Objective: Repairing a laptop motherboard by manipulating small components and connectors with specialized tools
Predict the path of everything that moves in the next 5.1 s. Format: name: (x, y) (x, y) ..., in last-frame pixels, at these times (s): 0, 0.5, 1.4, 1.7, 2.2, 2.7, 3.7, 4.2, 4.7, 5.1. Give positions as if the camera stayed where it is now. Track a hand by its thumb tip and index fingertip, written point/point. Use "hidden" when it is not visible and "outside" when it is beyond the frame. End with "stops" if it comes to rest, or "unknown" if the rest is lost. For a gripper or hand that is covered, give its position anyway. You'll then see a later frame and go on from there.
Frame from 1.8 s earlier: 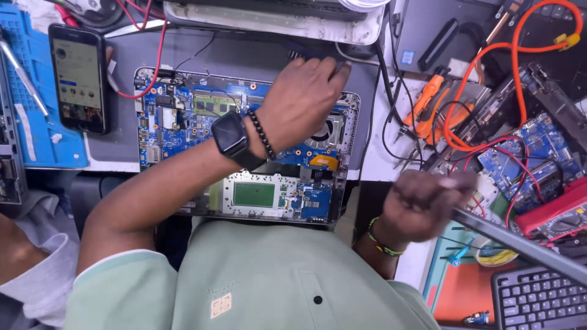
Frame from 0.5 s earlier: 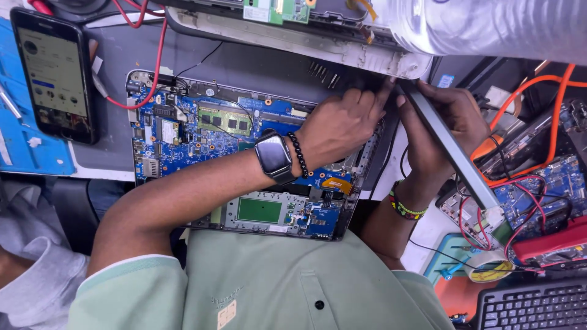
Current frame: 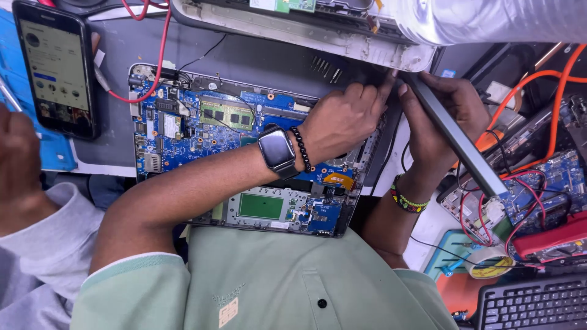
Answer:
grey pen-style electric screwdriver: (456, 136) (466, 122) (468, 166) (451, 168) (451, 202) (419, 239) (380, 240) (378, 238) (379, 239) (380, 231)
left hand: (383, 105)/(393, 74) (383, 105)/(392, 73) (389, 117)/(394, 83) (360, 122)/(380, 115) (273, 171)/(273, 158) (249, 177)/(254, 161) (268, 200)/(289, 195) (276, 212)/(286, 203) (272, 213)/(286, 205) (280, 222)/(286, 212)
right hand: (406, 82)/(425, 80) (404, 73)/(423, 74) (413, 133)/(435, 119) (401, 148)/(421, 133) (402, 177)/(424, 162) (380, 212)/(400, 199) (324, 220)/(339, 202) (326, 224)/(340, 203) (328, 226)/(343, 204) (332, 222)/(342, 203)

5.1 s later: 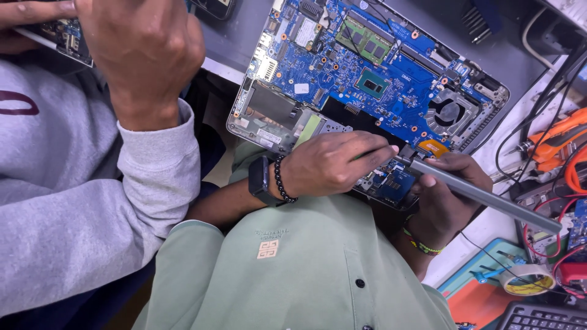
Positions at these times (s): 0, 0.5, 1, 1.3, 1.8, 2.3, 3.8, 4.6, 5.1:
grey pen-style electric screwdriver: (481, 195) (494, 155) (468, 120) (457, 89) (465, 97) (476, 106) (477, 116) (463, 110) (432, 52)
left hand: (381, 160)/(393, 150) (359, 139)/(378, 127) (321, 106)/(342, 94) (307, 81)/(318, 62) (298, 48)/(294, 43) (306, 50)/(306, 41) (304, 53)/(305, 50) (287, 62)/(308, 51) (288, 35)/(301, 40)
right hand: (428, 176)/(435, 164) (422, 143)/(468, 140) (409, 110)/(451, 103) (399, 82)/(447, 72) (394, 91)/(441, 82) (397, 101)/(444, 92) (394, 111)/(439, 102) (390, 109)/(439, 93) (355, 56)/(382, 40)

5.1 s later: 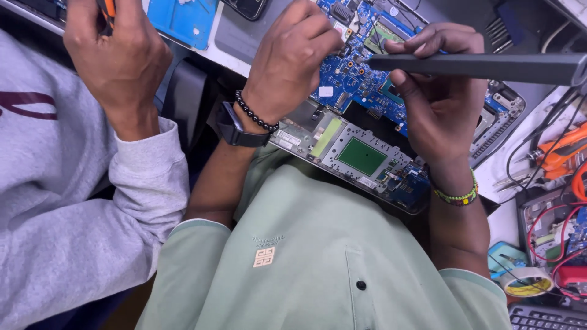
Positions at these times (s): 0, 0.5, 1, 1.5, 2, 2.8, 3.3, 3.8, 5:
grey pen-style electric screwdriver: (477, 66) (460, 23) (434, 38) (429, 34) (431, 35) (442, 36) (445, 39) (451, 39) (461, 40)
left hand: (316, 38)/(331, 45) (337, 27)/(348, 29) (332, 32)/(348, 29) (332, 34)/(350, 28) (335, 34)/(350, 30) (323, 32)/(333, 39) (325, 39)/(333, 42) (339, 41)/(338, 44) (331, 48)/(339, 52)
right hand: (396, 65)/(426, 51) (392, 36)/(434, 7) (382, 44)/(400, 15) (378, 40)/(395, 13) (385, 40)/(407, 8) (398, 39)/(427, 6) (397, 43)/(426, 10) (397, 45)/(424, 17) (403, 43)/(428, 32)

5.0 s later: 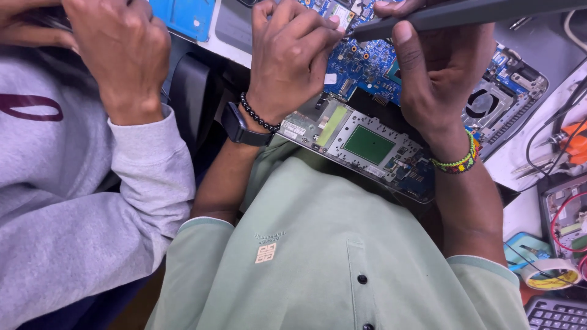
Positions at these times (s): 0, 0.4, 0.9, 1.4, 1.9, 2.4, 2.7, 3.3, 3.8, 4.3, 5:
grey pen-style electric screwdriver: (463, 14) (458, 14) (460, 13) (442, 15) (403, 34) (400, 39) (398, 46) (411, 22) (402, 5) (406, 2) (411, 5)
left hand: (329, 33)/(339, 37) (343, 28)/(340, 33) (340, 26)/(337, 38) (325, 31)/(334, 13) (306, 30)/(330, 30) (314, 25)/(330, 27) (309, 26)/(329, 30) (317, 24)/(328, 29) (307, 29)/(331, 29) stops
right hand: (402, 21)/(427, 7) (411, 17)/(444, 3) (414, 18)/(445, 3) (410, 21)/outside (418, 28)/outside (417, 22)/outside (416, 24)/outside (405, 39)/outside (398, 10)/outside (378, 18)/outside (368, 28)/outside

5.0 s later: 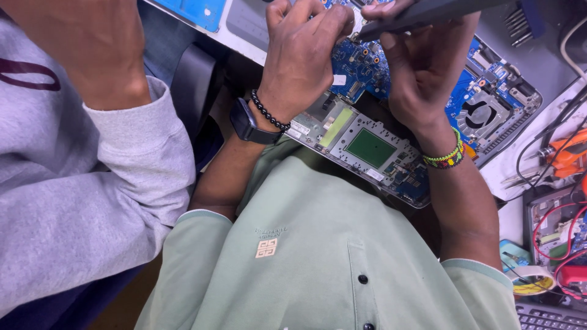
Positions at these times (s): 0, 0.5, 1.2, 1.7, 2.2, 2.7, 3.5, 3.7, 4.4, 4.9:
grey pen-style electric screwdriver: (431, 13) (446, 23) (415, 16) (418, 17) (413, 16) (421, 35) (408, 21) (406, 21) (406, 25) (388, 19)
left hand: (324, 26)/(345, 31) (330, 26)/(344, 29) (333, 26)/(343, 31) (336, 37)/(343, 41) (331, 37)/(342, 41) (328, 23)/(340, 39) (322, 26)/(337, 39) (320, 29)/(337, 41) (320, 28)/(335, 42) (352, 27)/(343, 36)
right hand: (385, 32)/outside (375, 45)/(402, 11) (388, 27)/outside (400, 19)/outside (394, 21)/outside (373, 45)/(374, 26) (376, 35)/(388, 23) (375, 36)/(390, 24) (368, 36)/(375, 28) (381, 23)/(397, 9)

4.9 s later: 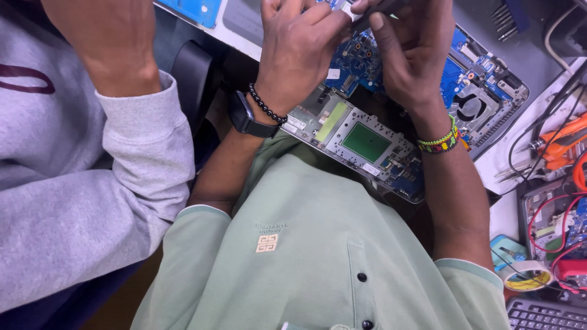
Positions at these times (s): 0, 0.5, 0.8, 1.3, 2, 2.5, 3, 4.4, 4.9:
grey pen-style electric screwdriver: (381, 8) (538, 54) (560, 79) (563, 97) (566, 139) outside (468, 38) (540, 153) (538, 154)
dark blue screwdriver bit holder with bits: (510, 17) (510, 17) (510, 17) (510, 17) (510, 17) (510, 17) (499, 15) (474, 143) (466, 140)
left hand: (346, 20)/(338, 28) (335, 27)/(346, 30) (325, 31)/(348, 30) (340, 21)/(346, 23) (427, 178)/(445, 138) (425, 144)/(420, 141) (406, 131)/(410, 123) (457, 147)/(477, 145) (468, 144)/(468, 142)
right hand: (374, 12)/outside (516, 70)/(568, 16) (509, 116)/(542, 64) (525, 135)/(560, 74) (504, 152)/(571, 112) (563, 167)/outside (505, 63)/(503, 5) (459, 147)/(485, 118) (449, 146)/(473, 123)

